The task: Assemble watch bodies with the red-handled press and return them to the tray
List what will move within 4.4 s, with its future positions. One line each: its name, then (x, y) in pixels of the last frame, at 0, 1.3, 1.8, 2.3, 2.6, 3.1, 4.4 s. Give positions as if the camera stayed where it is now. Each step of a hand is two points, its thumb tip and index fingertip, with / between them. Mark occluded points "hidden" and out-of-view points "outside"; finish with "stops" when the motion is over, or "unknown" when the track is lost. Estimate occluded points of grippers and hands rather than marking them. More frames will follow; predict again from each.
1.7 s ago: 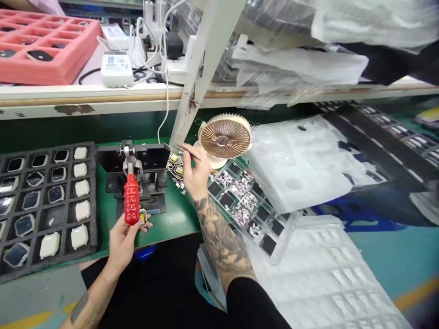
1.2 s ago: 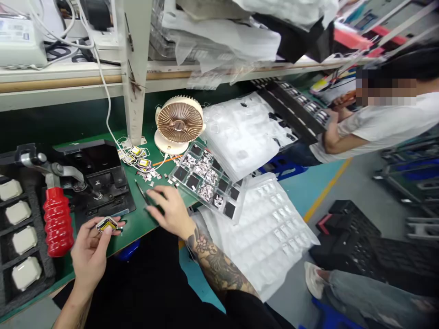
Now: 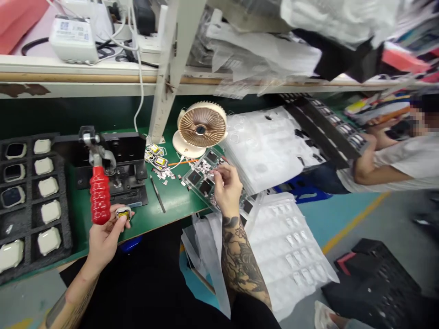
watch body: (124, 213) (120, 221) (123, 217) (125, 214) (138, 218) (122, 221) (108, 223)
white watch back cover: hidden hidden hidden hidden (298, 230) (125, 219) hidden
left hand: (126, 215)/(124, 206) (129, 219)/(126, 229) unknown
right hand: (216, 172)/(214, 168) (128, 228)/(118, 216) (274, 233)/(276, 223) (315, 240)/(311, 240) (291, 228)/(299, 222) (129, 224)/(123, 216) unknown

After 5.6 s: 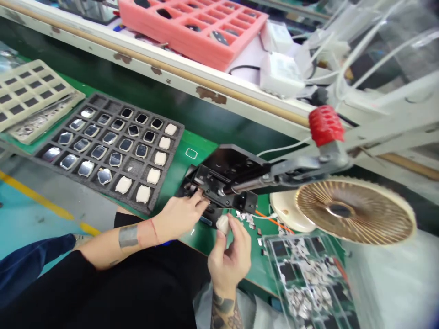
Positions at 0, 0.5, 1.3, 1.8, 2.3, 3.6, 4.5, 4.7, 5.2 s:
metal tweezers: (226, 232) (226, 232) (226, 232) (245, 253) (218, 237) (302, 192) (230, 229) stops
watch body: (223, 223) (134, 167) stops
watch body: (141, 151) (141, 151) (161, 180) (179, 206) (193, 215) (193, 221) (192, 220) (192, 221) (199, 231)
left hand: (200, 216)/(209, 208) (134, 166)/(137, 161) (142, 156)/(133, 154) (179, 206)/(180, 195) (195, 219)/(196, 207) (194, 219)/(194, 210) (193, 224)/(191, 212) (193, 224)/(190, 212) (199, 235)/(199, 235)

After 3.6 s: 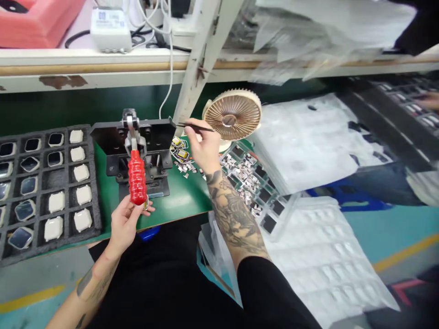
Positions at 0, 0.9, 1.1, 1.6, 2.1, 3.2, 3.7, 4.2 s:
metal tweezers: (195, 127) (179, 187) stops
watch body: (145, 206) (144, 205) (145, 205) (155, 209) (151, 210) hidden hidden (146, 208)
white watch back cover: hidden hidden hidden hidden hidden hidden (335, 275) (364, 270)
left hand: (144, 204)/(144, 195) (147, 207)/(144, 198) (147, 207)/(143, 199) (157, 212)/(159, 211) (156, 211)/(155, 217) unknown
right hand: (193, 128)/(189, 126) (232, 162)/(229, 164) (230, 162)/(228, 163) (193, 190)/(191, 191) (158, 205)/(155, 205) (293, 228)/(320, 219) (330, 267)/(339, 274) (376, 275)/(373, 265)

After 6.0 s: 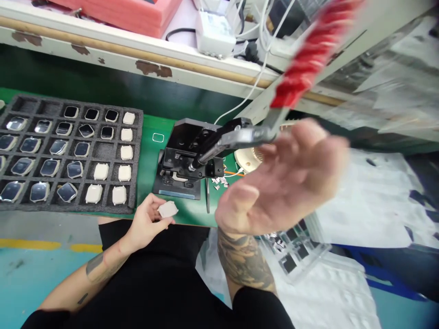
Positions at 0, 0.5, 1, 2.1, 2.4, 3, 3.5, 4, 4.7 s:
red press handle: (317, 48) (255, 77) (255, 77) (225, 170) (209, 178) stops
metal tweezers: (208, 195) (208, 195) (208, 195) (208, 195) (208, 195) (221, 211) (205, 213) (211, 208) (258, 138)
watch body: (180, 177) (177, 178) (208, 193) (105, 153) stops
watch body: (168, 209) (172, 205) (173, 179) hidden hidden hidden hidden hidden hidden
watch body: (107, 133) (107, 133) (107, 133) (107, 133) (109, 134) (174, 200) (179, 201) stops
left hand: (174, 219)/(165, 209) (167, 212)/(173, 199) (175, 185)/(180, 184) (111, 137)/(106, 134) (114, 138)/(104, 136) (174, 198)/(172, 188) (184, 204)/(182, 193) (183, 202)/(179, 189) (180, 201)/(176, 189)
right hand: (245, 191)/(292, 150) (183, 185)/(174, 177) (209, 202)/(210, 188) (196, 190)/(208, 194) (226, 190)/(232, 176) (217, 218)/(216, 207) (193, 208)/(191, 203) (202, 207)/(202, 201) (259, 140)/(253, 136)

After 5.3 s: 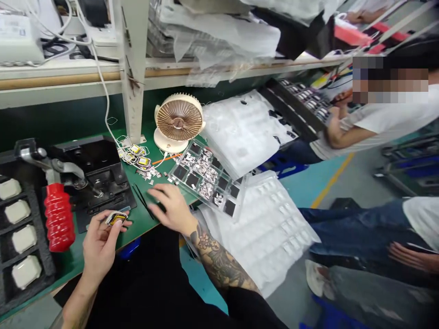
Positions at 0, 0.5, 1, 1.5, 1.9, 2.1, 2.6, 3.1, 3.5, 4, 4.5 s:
watch body: (117, 218) (117, 220) (114, 223) (120, 223) (123, 224) (123, 224) (124, 224) (123, 227) (109, 229) (112, 227) (115, 226)
white watch back cover: hidden hidden hidden hidden hidden hidden hidden hidden hidden (271, 190) (292, 196)
left hand: (120, 221)/(112, 214) (121, 221)/(113, 217) (115, 222)/(115, 217) (123, 225)/(127, 220) (123, 225)/(127, 214) (123, 225)/(127, 213) (125, 225)/(129, 213) (123, 225)/(129, 222) (121, 231)/(111, 227) unknown

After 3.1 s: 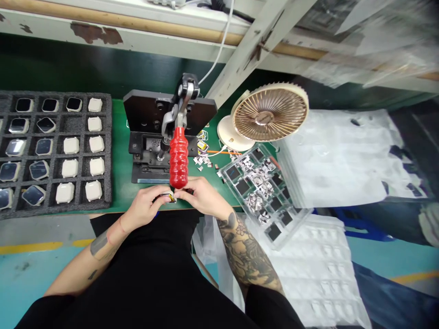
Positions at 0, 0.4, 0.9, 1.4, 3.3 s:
red press handle: (178, 159) hidden hidden hidden outside
watch body: (169, 196) (159, 193) (160, 192) (161, 192) (149, 192)
white watch back cover: hidden hidden (340, 243) (385, 267) (149, 192)
left hand: (170, 195)/(175, 195) (167, 199)/(160, 192) unknown
right hand: (173, 192)/(177, 197) (241, 206)/(233, 200) (332, 236)/(338, 239) (396, 268)/(396, 258) (204, 178)/(246, 105)

